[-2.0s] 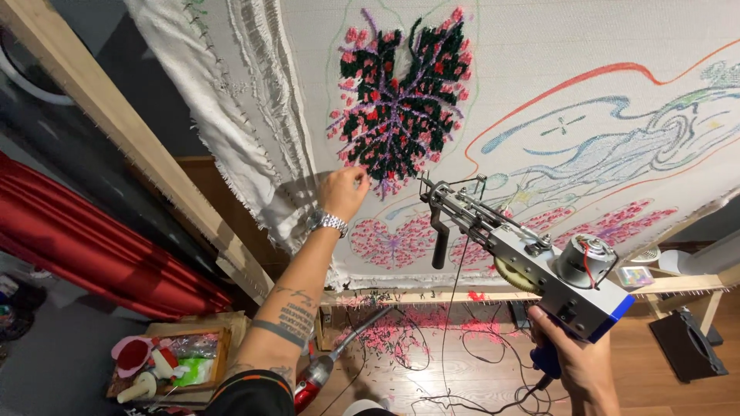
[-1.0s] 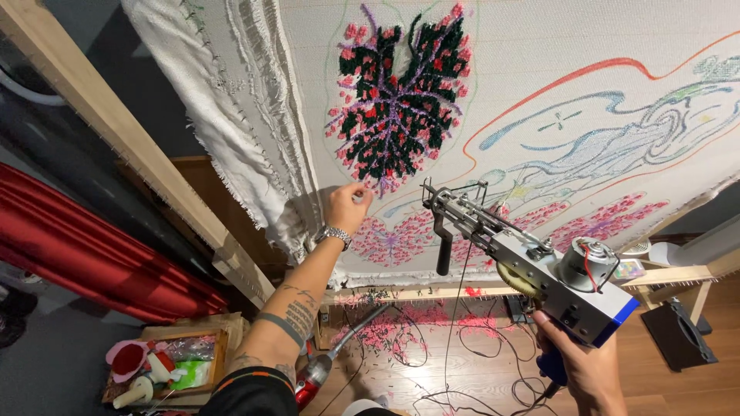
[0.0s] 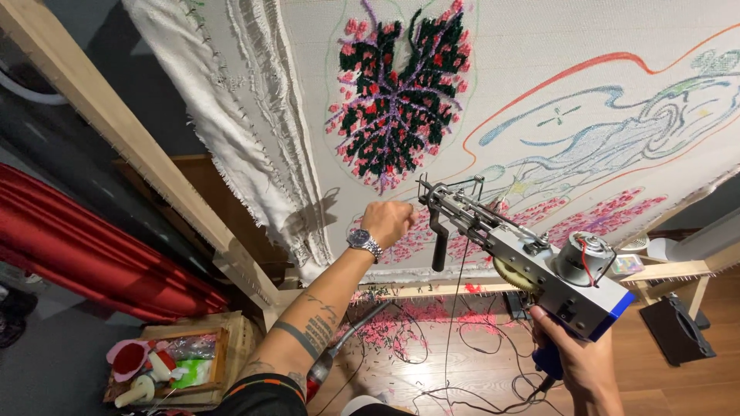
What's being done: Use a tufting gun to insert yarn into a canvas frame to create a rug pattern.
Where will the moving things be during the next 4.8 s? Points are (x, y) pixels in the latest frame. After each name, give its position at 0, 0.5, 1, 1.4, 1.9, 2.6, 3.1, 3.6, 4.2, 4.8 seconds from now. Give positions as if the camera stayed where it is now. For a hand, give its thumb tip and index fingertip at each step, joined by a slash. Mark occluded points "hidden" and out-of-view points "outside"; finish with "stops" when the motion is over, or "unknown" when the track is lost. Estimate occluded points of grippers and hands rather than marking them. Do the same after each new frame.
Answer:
silver and blue tufting gun: (546, 268) (542, 271) (517, 266) (512, 257) (499, 256) (493, 254) (497, 251) (496, 247) (496, 242) (496, 239)
left hand: (410, 214)/(408, 217) (373, 275)/(368, 275) (446, 253)/(435, 244) (427, 237)/(436, 254) (421, 239)/(423, 253) (417, 242)/(421, 248) (415, 238)/(411, 245) (422, 237)/(423, 242) (423, 240)/(421, 238) (429, 233)/(414, 246)
right hand: (536, 313)/(544, 313) (535, 316)/(543, 317) (519, 315)/(527, 310) (522, 308)/(527, 312) (515, 306)/(523, 306) (514, 309)/(521, 305) (513, 303)/(516, 302) (510, 297)/(513, 295) (509, 290)/(517, 290) (511, 288)/(517, 284)

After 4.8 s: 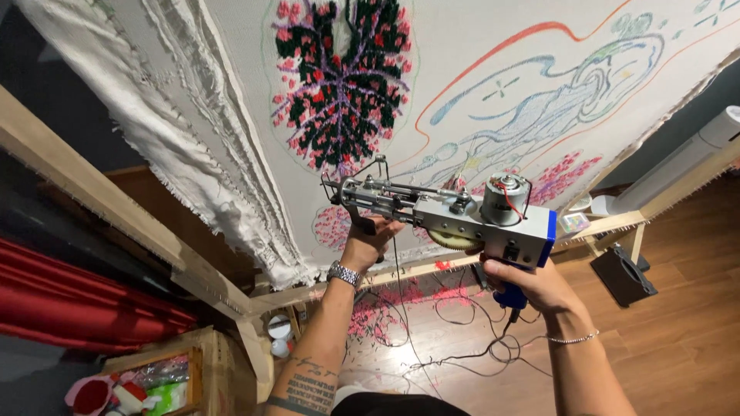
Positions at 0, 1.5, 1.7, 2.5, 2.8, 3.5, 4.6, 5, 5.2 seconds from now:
silver and blue tufting gun: (467, 221) (302, 184) (317, 197) (296, 228) (309, 239) (367, 220) (447, 208) (450, 202) (453, 203)
dark green yarn: (400, 295) outside outside outside outside (378, 282) stops
left hand: (401, 224)/(389, 239) (362, 182)/(374, 186) (355, 176)/(371, 180) (340, 188)/(357, 191) (350, 198)/(359, 200) (353, 189)/(370, 191) (371, 208)/(376, 211) (386, 205)/(380, 201) (384, 212)/(378, 196)
right hand: (488, 267)/(492, 262) (680, 310)/(676, 314) unknown

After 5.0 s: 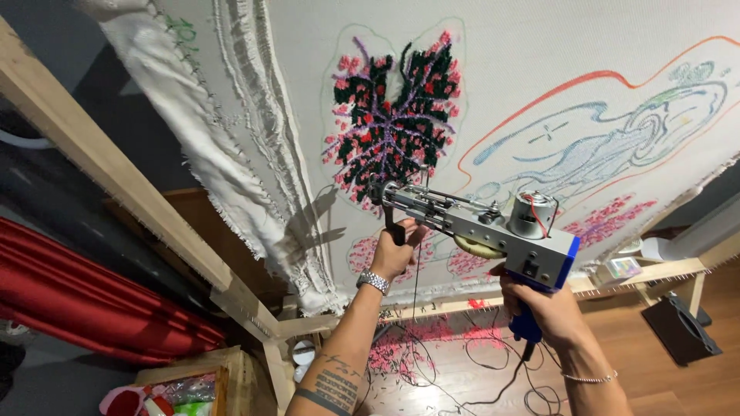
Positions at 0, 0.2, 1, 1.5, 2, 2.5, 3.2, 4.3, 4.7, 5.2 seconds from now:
silver and blue tufting gun: (491, 231) (495, 233) (481, 247) (484, 245) (481, 251) (475, 255) (477, 240) (456, 198) (430, 197) (429, 198)
left hand: (424, 229)/(417, 224) (423, 236)/(417, 219) (403, 230)/(396, 254) (407, 224)/(400, 245) (407, 230)/(405, 250) (403, 235)/(396, 257) (401, 221)/(404, 229) (392, 183)/(393, 192) (381, 181)/(386, 181) (379, 171)/(374, 181)
right hand: (509, 286)/(501, 277) (508, 284)/(504, 273) (487, 301)/(479, 283) (484, 298)/(478, 285) (485, 308)/(478, 295) (484, 312)/(478, 301) (482, 300)/(475, 285) (453, 258)/(449, 243) (421, 253)/(416, 239) (419, 255)/(414, 242)

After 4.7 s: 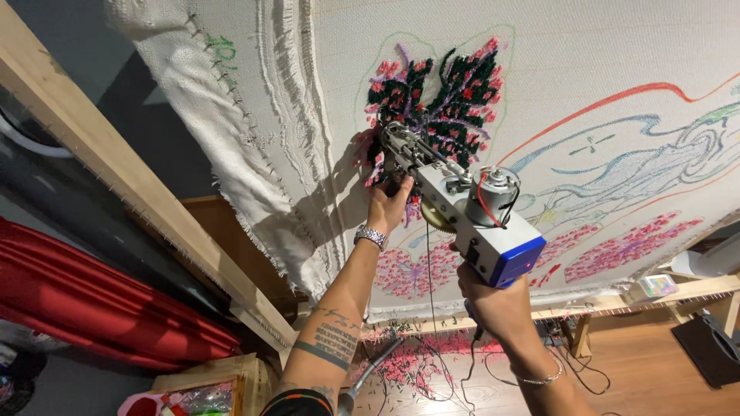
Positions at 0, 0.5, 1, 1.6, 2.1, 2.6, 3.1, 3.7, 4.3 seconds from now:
silver and blue tufting gun: (462, 205) (463, 206) (494, 211) (516, 223) (498, 212) (447, 204) (467, 207) (461, 205) (517, 206)
left hand: (406, 183)/(410, 183) (408, 174)/(400, 183) (428, 186)/(430, 189) (446, 217)/(448, 219) (439, 215)/(439, 216) (412, 186)/(410, 191) (407, 179)/(398, 186) (401, 168)/(390, 175) (442, 188)/(449, 186)
right hand: (461, 267)/(456, 252) (458, 269)/(453, 255) (491, 276)/(487, 248) (519, 292)/(517, 263) (504, 283)/(496, 252) (453, 268)/(460, 250) (458, 266)/(455, 254) (452, 266)/(450, 256) (513, 271)/(510, 250)

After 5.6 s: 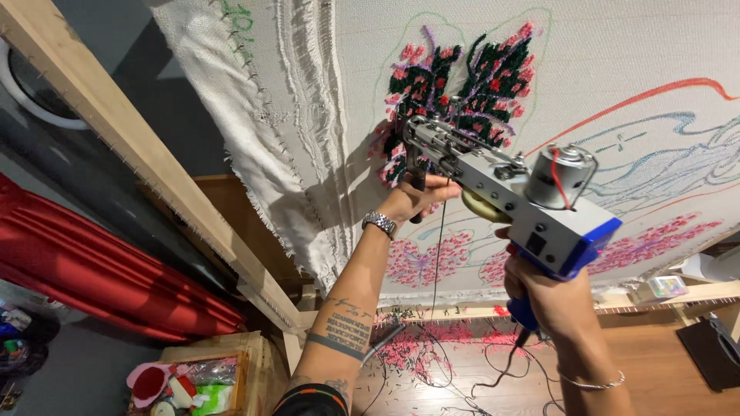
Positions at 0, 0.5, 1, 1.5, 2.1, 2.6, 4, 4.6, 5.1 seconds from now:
silver and blue tufting gun: (515, 199) (482, 193) (484, 193) (489, 197) (562, 203) (541, 210) (506, 205) (519, 215) (498, 200)
left hand: (458, 193)/(458, 193) (422, 163)/(418, 164) (419, 155)/(414, 170) (420, 153)/(399, 125) (465, 191)/(470, 192) (463, 207)/(464, 210) (439, 183)/(442, 185) (446, 192)/(449, 192) (436, 178)/(436, 180)
right hand: (509, 258)/(508, 238) (475, 257)/(474, 238) (469, 255)/(467, 242) (476, 259)/(475, 238) (560, 276)/(564, 258) (549, 278)/(547, 257) (507, 272)/(508, 251) (522, 284)/(514, 255) (501, 269)/(496, 240)

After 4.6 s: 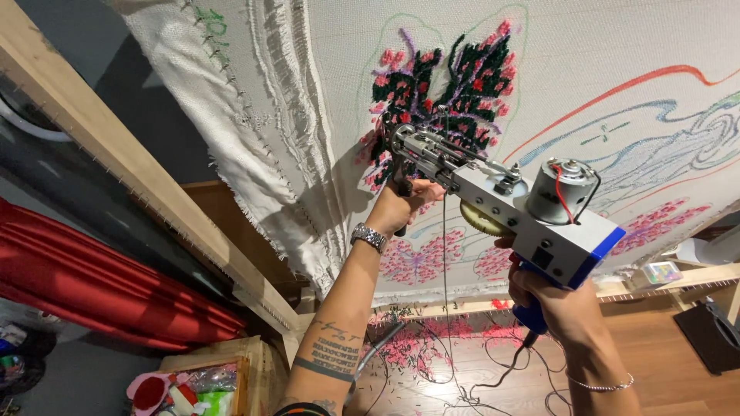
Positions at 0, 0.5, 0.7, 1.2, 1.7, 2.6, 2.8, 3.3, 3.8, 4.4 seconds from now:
silver and blue tufting gun: (509, 208) (488, 194) (462, 187) (463, 195) (469, 194) (545, 194) (559, 201) (527, 202) (494, 184) (473, 187)
left hand: (435, 189)/(438, 188) (425, 175)/(426, 177) (414, 167)/(413, 167) (402, 165)/(406, 175) (413, 163)/(388, 152) (449, 180)/(457, 179) (458, 184)/(467, 184) (450, 196)/(455, 198) (433, 175)/(435, 174) (416, 168)/(413, 171)
right hand: (515, 278)/(506, 249) (493, 265)/(487, 235) (480, 254)/(482, 228) (450, 262)/(448, 245) (458, 261)/(457, 245) (550, 270)/(551, 252) (568, 280)/(570, 269) (536, 274)/(527, 246) (499, 258)/(494, 234) (469, 254)/(465, 238)

